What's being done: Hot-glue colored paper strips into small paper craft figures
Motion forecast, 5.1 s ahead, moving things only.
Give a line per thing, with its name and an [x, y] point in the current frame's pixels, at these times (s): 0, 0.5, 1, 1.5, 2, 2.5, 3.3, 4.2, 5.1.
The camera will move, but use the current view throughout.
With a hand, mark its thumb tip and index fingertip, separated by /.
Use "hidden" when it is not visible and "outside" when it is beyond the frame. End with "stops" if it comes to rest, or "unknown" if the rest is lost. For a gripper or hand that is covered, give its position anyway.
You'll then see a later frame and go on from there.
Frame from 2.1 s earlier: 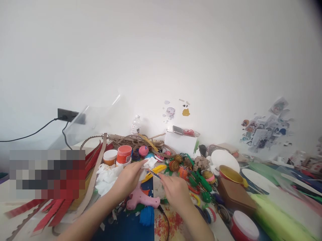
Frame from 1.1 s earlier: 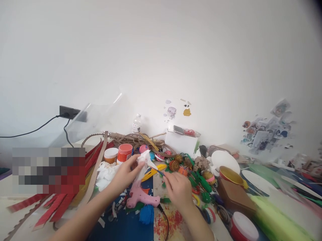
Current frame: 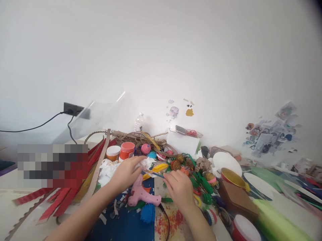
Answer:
thin paintbrush: [157, 174] [160, 172] [160, 174] [159, 172] [158, 173] [156, 174] [165, 163] hidden hidden
small white tissue: [148, 163] [149, 160] [148, 166] [149, 162] [146, 163] [144, 163] [139, 160] [162, 176] [163, 183]
left hand: [139, 165]/[146, 157] [145, 163]/[149, 155] [143, 161]/[144, 160] [145, 160]/[145, 156] [149, 168]/[146, 155] [140, 168]/[144, 156] [138, 164]/[143, 152] [163, 181]/[164, 177] [163, 182]/[158, 184]
right hand: [166, 176]/[164, 178] [169, 175]/[167, 178] [169, 176]/[167, 178] [169, 176]/[168, 179] [167, 176]/[165, 180] [166, 176]/[165, 181] [176, 173]/[169, 167] [160, 180]/[159, 180] [155, 182]/[154, 167]

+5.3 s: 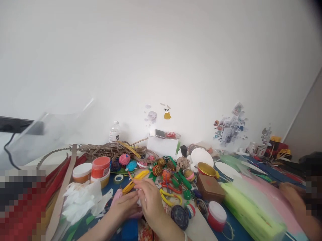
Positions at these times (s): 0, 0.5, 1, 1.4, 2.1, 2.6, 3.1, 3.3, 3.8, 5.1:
thin paintbrush: hidden [123, 196] [123, 196] [123, 196] [130, 189] [141, 170] [138, 185] stops
small white tissue: [138, 199] [159, 173] [146, 168] [139, 165] [130, 177] stops
left hand: [142, 195]/[143, 195] [118, 172]/[140, 178] [104, 168]/[119, 172] [106, 169]/[119, 175] [108, 169]/[119, 176] [109, 169]/[119, 176] [97, 168]/[119, 165] [102, 168]/[116, 166] [100, 169]/[118, 167] [102, 172]/[125, 162]
right hand: [139, 190]/[131, 190] [157, 167]/[154, 179] [143, 159]/[144, 157] [139, 162]/[141, 160] [139, 188]/[141, 190] [147, 173]/[146, 173] [104, 203]/[97, 204] [107, 201]/[100, 207] [136, 172]/[132, 179] [103, 193]/[100, 193]

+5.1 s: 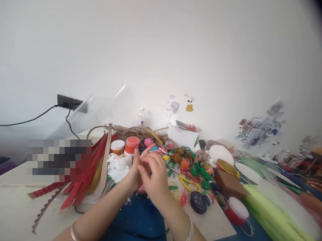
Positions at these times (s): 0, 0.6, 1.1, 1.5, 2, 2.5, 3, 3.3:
left hand: [139, 147]/[155, 143] [144, 147]/[156, 147] [133, 143]/[150, 139] [130, 143]/[147, 139] [134, 147]/[151, 142] [134, 148]/[154, 144] [141, 149]/[160, 147] [152, 159]/[167, 163]
right hand: [143, 163]/[140, 163] [145, 160]/[141, 164] [160, 160]/[158, 166] [150, 163]/[153, 174] [148, 162]/[156, 171] [146, 172]/[157, 176] [206, 161]/[187, 177] [167, 164]/[162, 189]

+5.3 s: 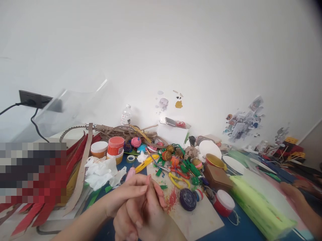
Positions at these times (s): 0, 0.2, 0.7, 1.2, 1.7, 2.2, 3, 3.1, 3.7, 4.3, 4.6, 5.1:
pink hot glue gun: [131, 174] [131, 174] [131, 174] [132, 184] [158, 155] [163, 151] [160, 153] [158, 154] [157, 156] [168, 148] [164, 150] [164, 149]
folded yellow paper strip: [146, 163] [146, 163] [146, 163] [146, 163] [146, 163] [146, 155] [128, 160] [128, 161] [129, 164] [137, 155] [150, 170] [148, 170]
left hand: [150, 186]/[160, 195] [153, 190]/[160, 197] [131, 150]/[138, 154] [114, 146]/[122, 151] [126, 147]/[129, 148] [143, 157]/[140, 150] [136, 150]/[132, 154] [137, 151]/[132, 155] [135, 151]/[132, 159] [138, 157]/[138, 155] [139, 170]/[145, 171] [139, 170]/[143, 173]
right hand: [150, 174]/[136, 226] [149, 177]/[142, 227] [148, 188]/[149, 181] [147, 182]/[147, 183] [167, 154]/[162, 162] [168, 155]/[164, 168] [163, 157]/[160, 166] [161, 158]/[158, 167] [160, 159]/[156, 167] [166, 159]/[167, 164] [163, 163]/[167, 169] [164, 163]/[168, 170]

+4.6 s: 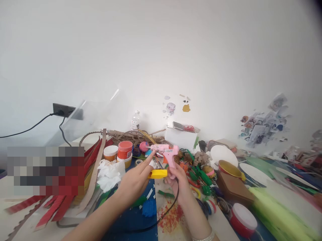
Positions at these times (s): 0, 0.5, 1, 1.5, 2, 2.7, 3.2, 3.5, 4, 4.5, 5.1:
pink hot glue gun: [168, 154] [169, 153] [169, 155] [169, 155] [169, 155] [167, 154] [165, 156] [161, 158] [150, 173] [155, 186] [155, 186]
folded yellow paper strip: [155, 174] [154, 174] [153, 176] [152, 175] [152, 173] [155, 175] [129, 166] [131, 167] [138, 174] [144, 176] [147, 179]
left hand: [145, 174]/[151, 176] [145, 174]/[150, 178] [147, 172]/[150, 177] [146, 171]/[150, 175] [144, 171]/[149, 174] [151, 175]/[155, 175] [139, 152]/[134, 160] [139, 151]/[135, 164] [149, 159]/[150, 161] [156, 166]/[154, 167] [159, 169]/[157, 169]
right hand: [169, 168]/[174, 175] [171, 168]/[175, 176] [171, 167]/[172, 175] [170, 167]/[168, 169] [171, 166]/[170, 173] [167, 167]/[165, 162] [161, 171]/[162, 163] [158, 171]/[159, 166] [158, 173]/[156, 171] [165, 168]/[162, 169] [167, 167]/[164, 168]

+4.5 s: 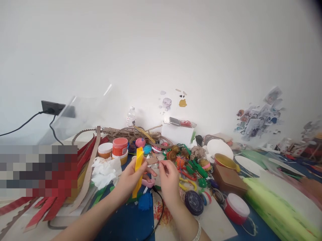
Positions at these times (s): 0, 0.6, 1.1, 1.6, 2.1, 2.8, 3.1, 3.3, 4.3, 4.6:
folded yellow paper strip: [138, 172] [141, 175] [138, 174] [140, 174] [139, 174] [141, 176] [139, 174] [138, 175] [136, 173] [139, 164]
right hand: [161, 163]/[157, 165] [162, 162]/[159, 163] [166, 163]/[164, 170] [156, 166]/[156, 173] [160, 167]/[156, 172] [164, 164]/[159, 168] [165, 163]/[160, 167] [161, 164]/[159, 165] [162, 164]/[158, 170] [151, 174]/[152, 181]

